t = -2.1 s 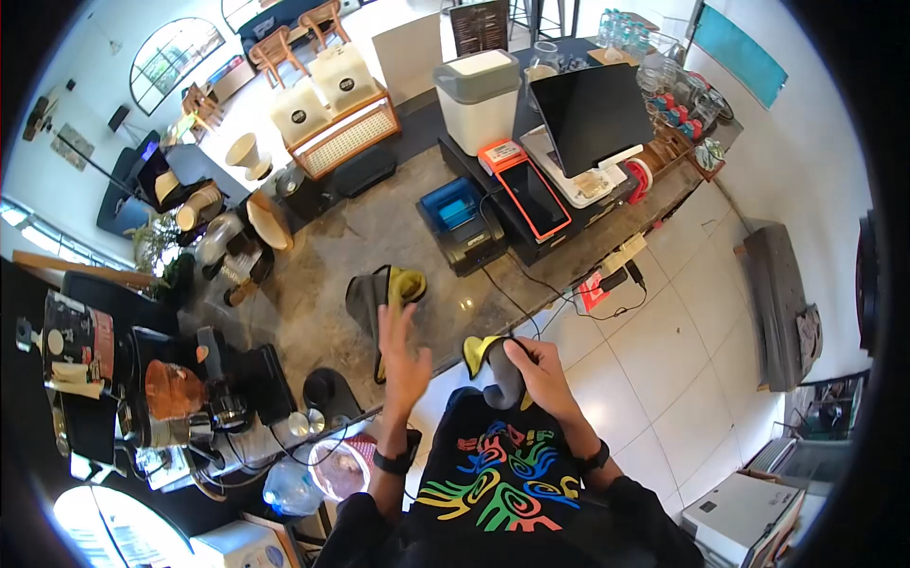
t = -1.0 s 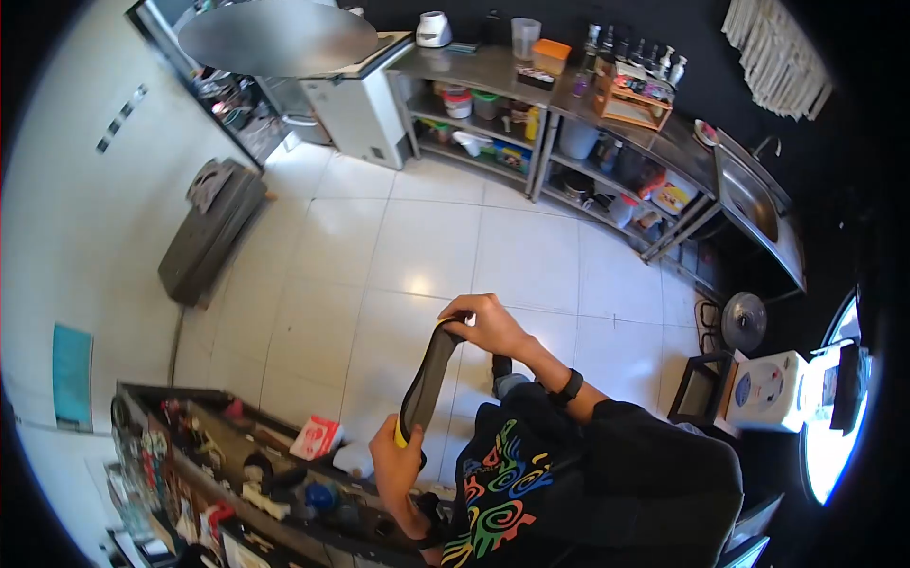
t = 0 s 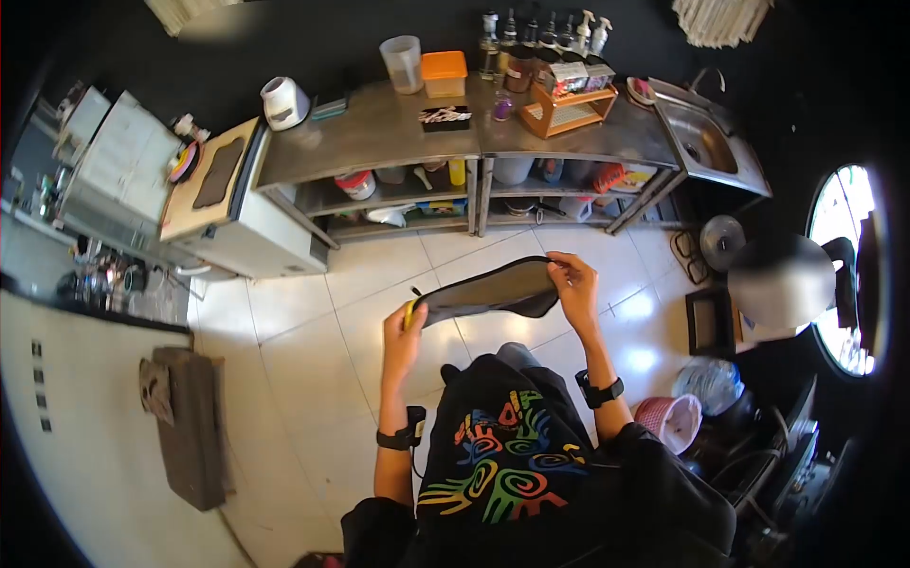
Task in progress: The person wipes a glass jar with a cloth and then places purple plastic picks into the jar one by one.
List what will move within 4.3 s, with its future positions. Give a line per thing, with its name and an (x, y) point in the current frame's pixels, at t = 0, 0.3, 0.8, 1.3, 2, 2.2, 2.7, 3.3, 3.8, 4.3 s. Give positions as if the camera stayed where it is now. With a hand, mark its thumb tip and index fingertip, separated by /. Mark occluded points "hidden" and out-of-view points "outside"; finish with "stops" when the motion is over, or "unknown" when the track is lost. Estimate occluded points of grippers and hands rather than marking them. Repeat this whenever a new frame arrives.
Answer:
grey and yellow cloth: (491, 291) (493, 246) (543, 157) (510, 156) (474, 122) (470, 116) (478, 113) stops
bunch of white and brown sachets: (446, 115) (446, 115) (446, 115) (451, 115) (459, 117) (458, 110) (404, 107) (392, 132) (393, 116) (390, 119)
few white sachets: hidden hidden hidden hidden hidden hidden (456, 92) (414, 102) (405, 108) (405, 108)
left hand: (426, 303)/(423, 324) (490, 218)/(489, 234) (469, 133)/(452, 120) (453, 115)/(433, 95) (460, 111)/(460, 105) (460, 102)/(457, 102) (402, 87)/(400, 91) (387, 112)/(380, 114) (393, 111)/(378, 106) (392, 120)/(372, 115)
right hand: (553, 265)/(550, 256) (503, 262)/(512, 229) (548, 153)/(550, 164) (520, 144)/(526, 157) (473, 115)/(484, 105) (468, 107)/(479, 98) (454, 101)/(466, 89) (416, 105)/(421, 102) (436, 109)/(438, 100) (434, 116)/(433, 113)

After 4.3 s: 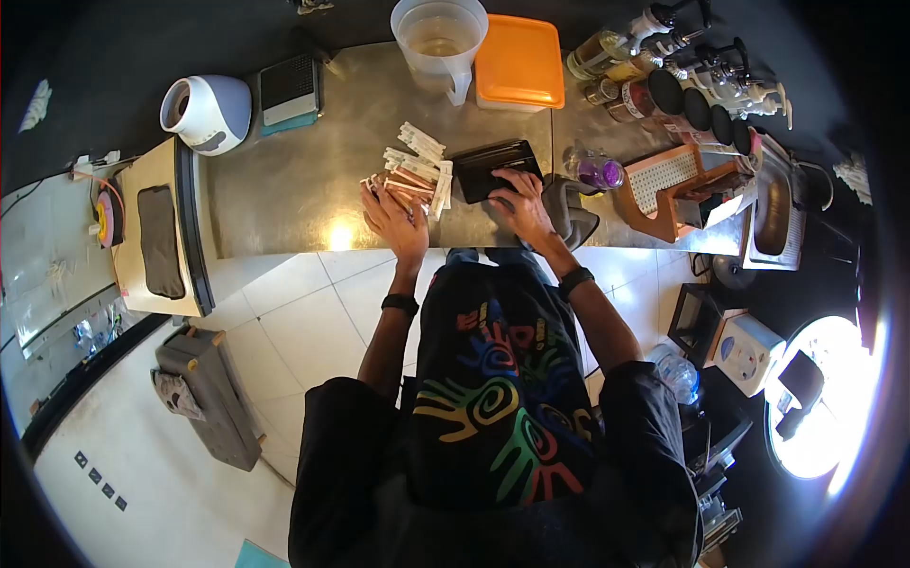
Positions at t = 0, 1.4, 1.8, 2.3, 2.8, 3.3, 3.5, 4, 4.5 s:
black divided tray: (495, 170) (454, 169) (538, 177) (504, 230) (514, 195) (515, 216) (525, 185) (524, 161) (523, 168)
left hand: (421, 198)/(381, 183) (427, 188)/(387, 171) (443, 187)/(420, 161) (487, 201)/(499, 185) (500, 209)/(486, 139) (498, 188)/(485, 179) (497, 189)/(486, 181) (502, 187)/(495, 173) (510, 201)/(499, 184)
right hand: (498, 204)/(496, 196) (474, 125)/(465, 136) (571, 160)/(556, 151) (553, 224)/(546, 223) (560, 216)/(567, 195) (551, 229)/(557, 213) (556, 206)/(565, 194) (557, 199)/(570, 184) (593, 174)/(632, 175)

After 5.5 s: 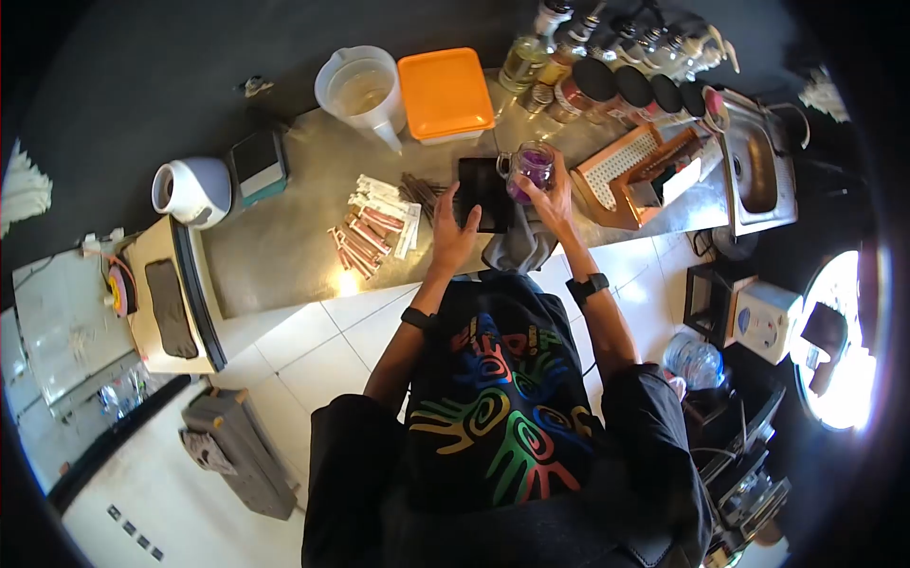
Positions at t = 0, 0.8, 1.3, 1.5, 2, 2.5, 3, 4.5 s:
glass jar with handle: (530, 170) (457, 181) (526, 155) (532, 152) (545, 159) (563, 135) (578, 136) (493, 183)
bunch of purple plastic picks: (533, 168) (457, 176) (534, 154) (536, 146) (533, 133) (531, 127) (537, 128) (540, 129)
left hand: (480, 208)/(459, 184) (435, 205)/(403, 175) (476, 212)/(469, 194) (480, 211)/(472, 194) (527, 134)/(518, 103) (532, 145)/(527, 120) (533, 154)/(528, 125) (522, 203)/(481, 155)
right hand: (521, 176)/(538, 148) (446, 199)/(467, 157) (525, 156)/(543, 143) (529, 153)/(548, 140) (541, 148)/(561, 141) (556, 141)/(563, 125) (571, 140)/(577, 126) (528, 218)/(552, 170)

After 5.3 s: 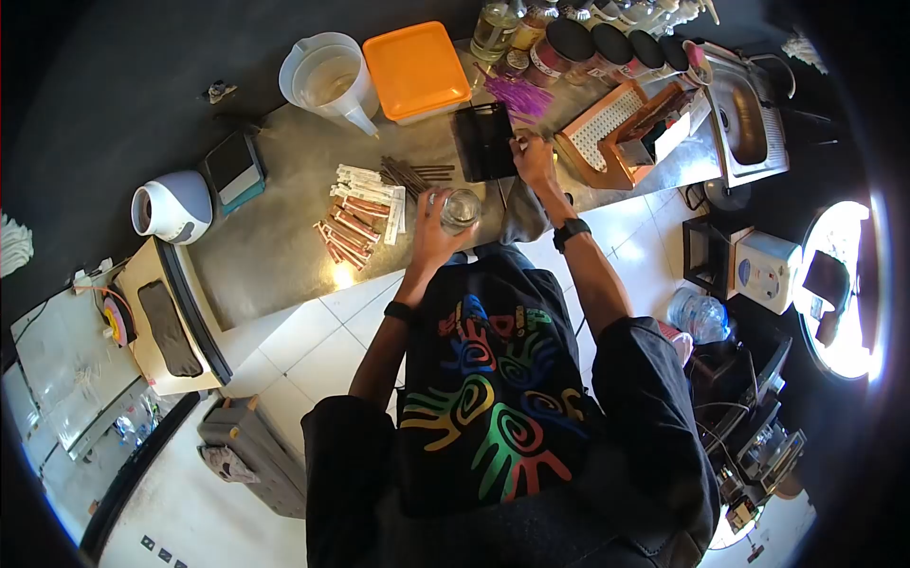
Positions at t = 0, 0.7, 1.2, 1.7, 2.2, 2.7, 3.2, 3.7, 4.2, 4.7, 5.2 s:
grey and yellow cloth: (523, 214) (533, 207) (533, 179) (508, 206) (514, 201) (602, 253) (635, 258) (563, 222) (465, 172) (346, 222) (362, 103)
glass jar with handle: (458, 210) (463, 205) (460, 204) (438, 198) (430, 211) (460, 204) (532, 216) (469, 197) (406, 235) (168, 288) (257, 252)
left hand: (473, 223)/(452, 191) (481, 220)/(457, 187) (482, 216)/(458, 192) (412, 188)/(440, 176) (419, 201)/(430, 196) (457, 195)/(466, 189) (523, 204)/(532, 186) (418, 197)/(445, 152) (396, 254)/(425, 206) (145, 347)/(160, 248) (199, 288)/(233, 210)
right hand: (512, 144)/(519, 131) (562, 179)/(564, 184) (540, 186)/(576, 168) (552, 181)/(574, 171) (537, 198)/(546, 187) (632, 267)/(633, 261) (658, 268)/(648, 259) (578, 258)/(579, 227) (498, 287)/(455, 220) (294, 348)/(286, 229) (352, 50)/(311, 50)

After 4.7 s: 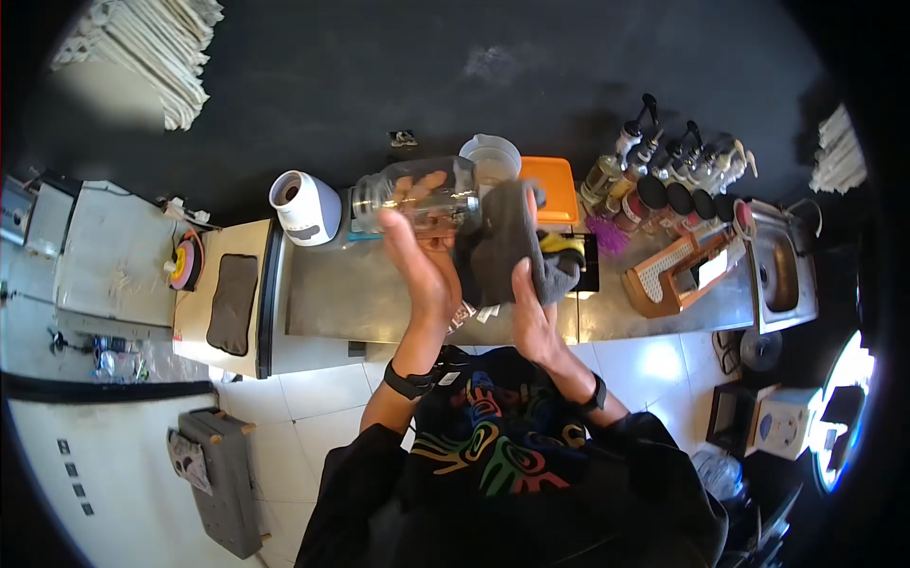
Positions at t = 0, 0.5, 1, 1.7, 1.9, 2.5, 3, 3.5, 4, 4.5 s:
grey and yellow cloth: (512, 247) (547, 181) (557, 247) (601, 247) (583, 267) (615, 242) (587, 243) (593, 263) (613, 237) (603, 229)
glass jar with handle: (417, 199) (486, 217) (512, 212) (608, 234) (613, 259) (594, 255) (566, 270) (558, 240) (582, 250) (584, 274)
left hand: (382, 213)/(411, 180) (447, 209)/(473, 192) (500, 225)/(525, 210) (629, 255)/(589, 211) (633, 287)/(597, 225) (580, 256)/(578, 231) (556, 248)/(574, 238) (555, 241)/(539, 226) (592, 262)/(547, 217) (591, 278)/(569, 244)
right hand: (514, 258)/(521, 207) (592, 143)/(557, 137) (581, 314)/(572, 286) (642, 211)/(607, 210) (623, 229)/(592, 231) (634, 223)/(617, 222) (593, 261)/(588, 234) (605, 254)/(591, 236) (664, 225)/(645, 204) (618, 266)/(609, 241)

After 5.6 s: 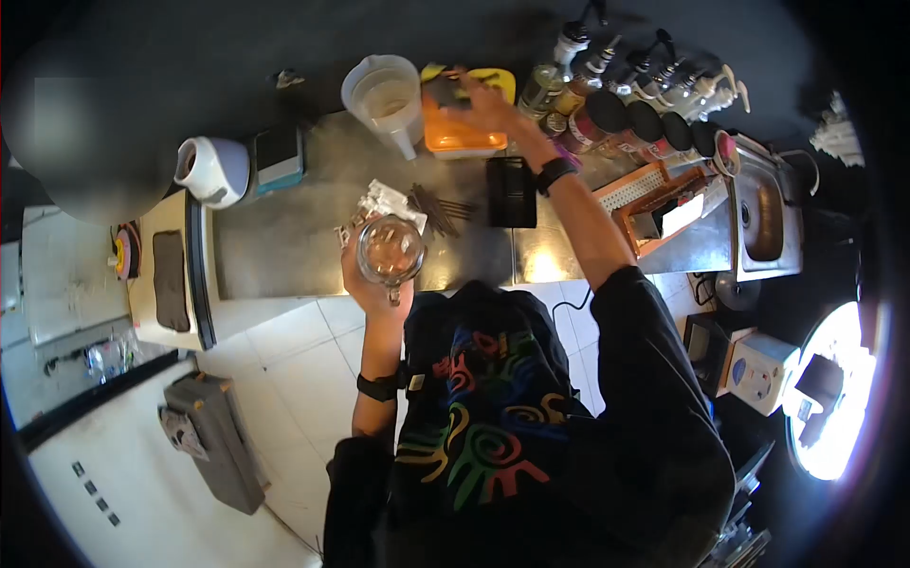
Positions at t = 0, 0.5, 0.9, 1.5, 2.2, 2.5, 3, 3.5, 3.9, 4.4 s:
glass jar with handle: (390, 251) (395, 247) (416, 250) (419, 247) (433, 239) (447, 225) (468, 220) (424, 247) (423, 250) (439, 238)
few purple plastic picks: hidden hidden hidden hidden (554, 137) (549, 137) (474, 211) (435, 237) (433, 241) (449, 226)
left hand: (354, 240)/(373, 217) (359, 235)/(382, 215) (385, 237)/(399, 219) (382, 236)/(408, 222) (398, 228)/(424, 216) (414, 211)/(442, 203) (428, 207)/(457, 190) (389, 243)/(414, 223) (390, 245)/(411, 224) (401, 229)/(427, 213)
right hand: (448, 103)/(458, 69) (546, 146)/(555, 139) (530, 146)/(538, 142) (546, 150)/(549, 144) (561, 136)/(567, 121) (563, 129)/(563, 110) (507, 188)/(508, 159) (534, 145)/(533, 138) (534, 141)/(534, 137) (567, 130)/(579, 117)

